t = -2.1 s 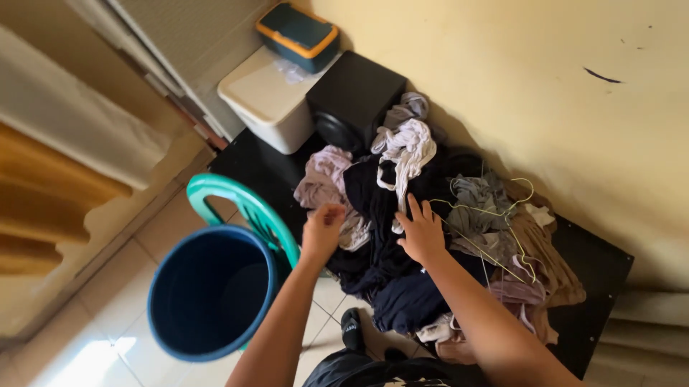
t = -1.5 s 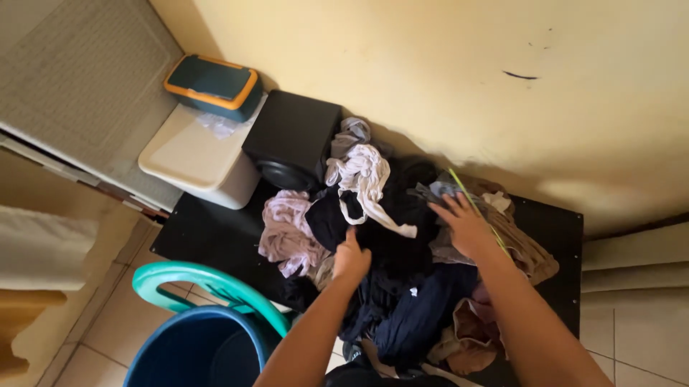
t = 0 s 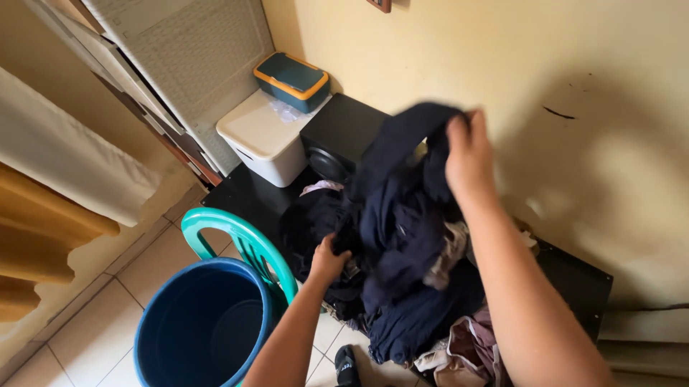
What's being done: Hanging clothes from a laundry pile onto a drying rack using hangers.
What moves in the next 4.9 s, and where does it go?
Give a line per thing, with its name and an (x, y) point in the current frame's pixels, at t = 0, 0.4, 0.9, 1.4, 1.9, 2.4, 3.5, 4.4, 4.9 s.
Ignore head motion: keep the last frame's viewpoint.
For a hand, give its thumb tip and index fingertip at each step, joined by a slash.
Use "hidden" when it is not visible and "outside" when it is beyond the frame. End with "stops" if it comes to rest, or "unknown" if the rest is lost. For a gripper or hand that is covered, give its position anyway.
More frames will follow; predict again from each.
black garment: (318, 231) (328, 222) (350, 236) (326, 343) outside outside outside outside outside
navy blue garment: (407, 220) (407, 253) (403, 258) stops
light green wire hanger: hidden (508, 243) (508, 243) (508, 243) (508, 243) (508, 243) (508, 243) (508, 243) (530, 257)
left hand: (350, 253)/(332, 232) (342, 229)/(337, 222) (253, 187)/(264, 166) (278, 332)/(260, 300) outside outside outside outside (442, 371)/(433, 363)
right hand: (455, 120)/(458, 119) (389, 238)/(392, 208) (380, 203)/(378, 180) (290, 279)/(281, 273) outside outside (464, 361)/(448, 355) (421, 364)/(415, 364) (520, 324)/(519, 301)

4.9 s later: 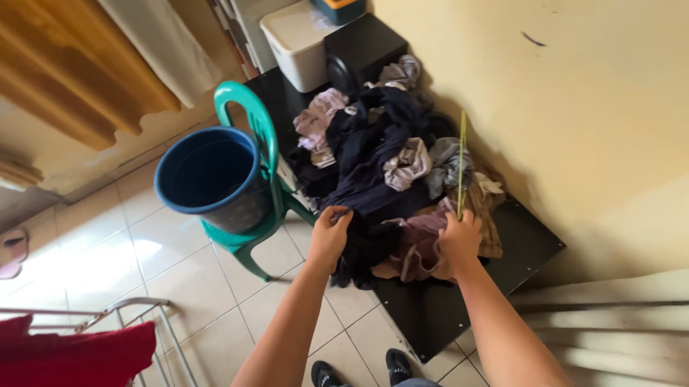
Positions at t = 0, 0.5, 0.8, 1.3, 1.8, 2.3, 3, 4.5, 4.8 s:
black garment: (364, 249) (390, 250) (379, 268) (377, 282) (368, 279) (366, 280) (369, 281) (130, 352) (125, 345)
silver wire hanger: hidden hidden (431, 203) (409, 223) (388, 223) (390, 229) (411, 161) (172, 277) (106, 309)
light green wire hanger: (462, 167) (474, 160) (474, 160) (462, 159) (459, 145) (471, 194) (471, 194) hidden hidden
left hand: (350, 212)/(349, 211) (386, 216)/(383, 207) (410, 218)/(401, 230) (398, 254)/(393, 252) (362, 258)/(360, 259) (360, 253)/(363, 255) (357, 221)/(360, 226) (19, 360)/(17, 348) (41, 346)/(50, 343)
right hand: (443, 229)/(449, 210) (437, 223)/(448, 229) (397, 247)/(406, 241) (445, 216)/(448, 202) (427, 176)/(420, 157) (423, 209)/(435, 205) (445, 172)/(451, 162) (180, 266)/(201, 273) (117, 304)/(139, 299)

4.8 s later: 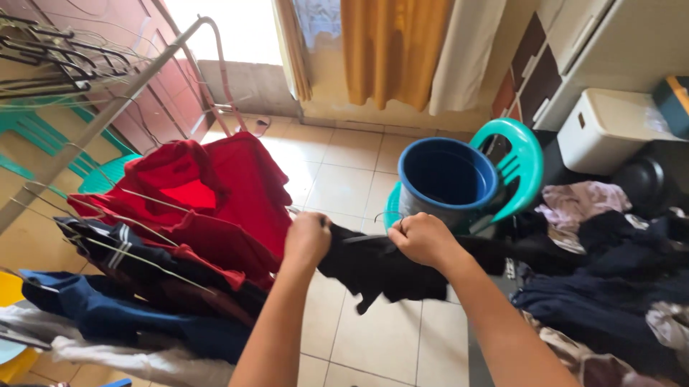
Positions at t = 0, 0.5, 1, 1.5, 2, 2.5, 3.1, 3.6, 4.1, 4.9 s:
black garment: (382, 269) (365, 260) (327, 224) (260, 225) (249, 255) (228, 242) (178, 235) stops
light pink garment: (581, 206) (581, 206) (581, 206) (581, 206) (581, 206) (581, 206) (581, 206) (581, 206) (581, 206) (575, 175)
silver wire hanger: (377, 231) (341, 193) (299, 149) (218, 148) (161, 171) (125, 180) hidden hidden hidden hidden
left hand: (328, 221)/(328, 222) (293, 204)/(299, 193) (265, 169)/(263, 165) (154, 247)/(130, 242) (124, 277)/(102, 288) (166, 203)/(142, 191) (243, 170)/(244, 161) (402, 169)/(406, 165) (520, 163)/(523, 163) (521, 158)/(525, 158)
right hand: (392, 236)/(400, 243) (340, 191)/(347, 194) (305, 148)/(316, 155) (211, 148)/(221, 153) (156, 164)/(167, 175) (134, 160)/(139, 164) (262, 154)/(262, 138) (441, 170)/(442, 164) (552, 227)/(559, 212) (590, 179)/(586, 181)

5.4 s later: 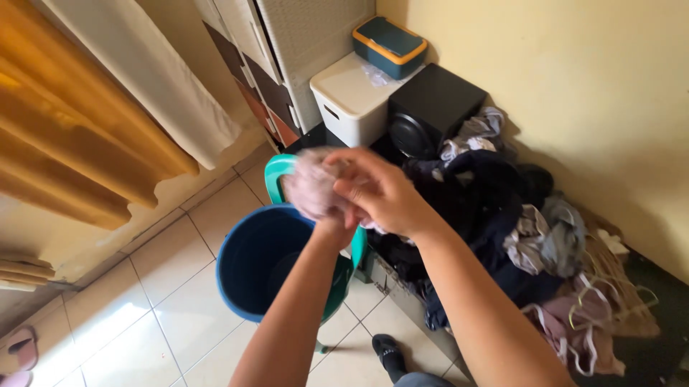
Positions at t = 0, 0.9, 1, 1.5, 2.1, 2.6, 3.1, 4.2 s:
light pink garment: (323, 188) (372, 337) (404, 348) (489, 376) outside outside outside outside
left hand: (353, 184)/(363, 183) (395, 313)/(401, 306) (410, 319)/(414, 313) (399, 358)/(393, 352) outside outside outside outside
right hand: (339, 189)/(328, 167) (418, 386)/(424, 303) outside/(431, 318) (567, 359)/(554, 345) (420, 372)/(417, 327) outside outside outside

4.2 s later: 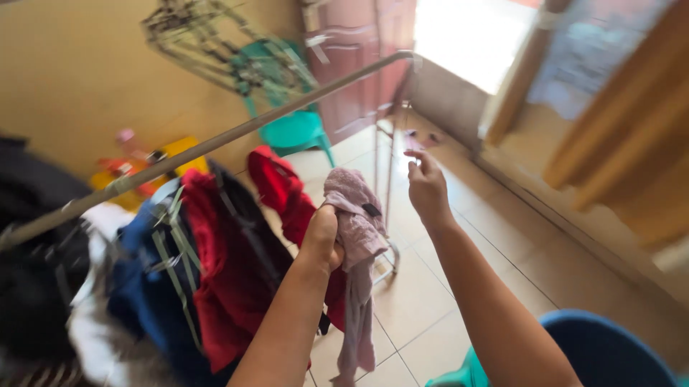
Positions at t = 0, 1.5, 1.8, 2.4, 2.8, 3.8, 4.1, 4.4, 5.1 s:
light pink garment: (355, 242) outside outside outside outside (341, 187) (342, 194) (344, 193) (328, 188)
left hand: (342, 199)/(362, 196) outside outside outside outside (318, 147)/(321, 142) (310, 140)/(307, 138) (305, 140)/(301, 140) (290, 141)/(281, 136)
right hand: (410, 164)/(404, 154) outside outside outside outside (360, 128)/(356, 124) (344, 111)/(353, 95) (337, 82)/(328, 94) (352, 78)/(341, 93)

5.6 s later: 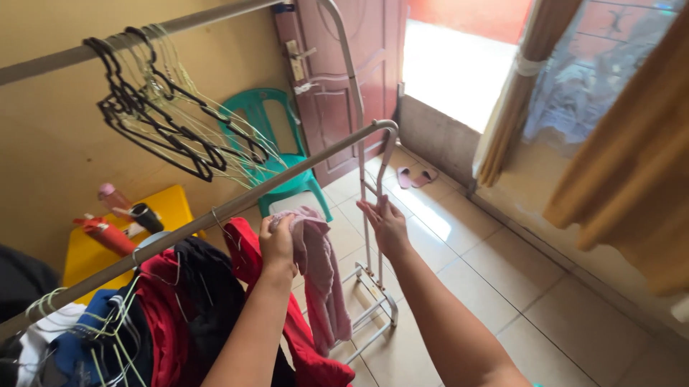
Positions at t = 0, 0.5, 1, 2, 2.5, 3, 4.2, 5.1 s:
light pink garment: (320, 269) (357, 292) (388, 382) outside outside outside outside outside
thin pale wire hanger: (350, 199) (398, 258) outside outside outside outside outside outside
left hand: (289, 214)/(284, 213) (360, 237)/(360, 227) (424, 351)/(440, 317) outside/(445, 379) outside outside outside outside
right hand: (389, 195)/(371, 198) (476, 267)/(458, 279) (433, 355)/(433, 326) outside outside outside outside outside

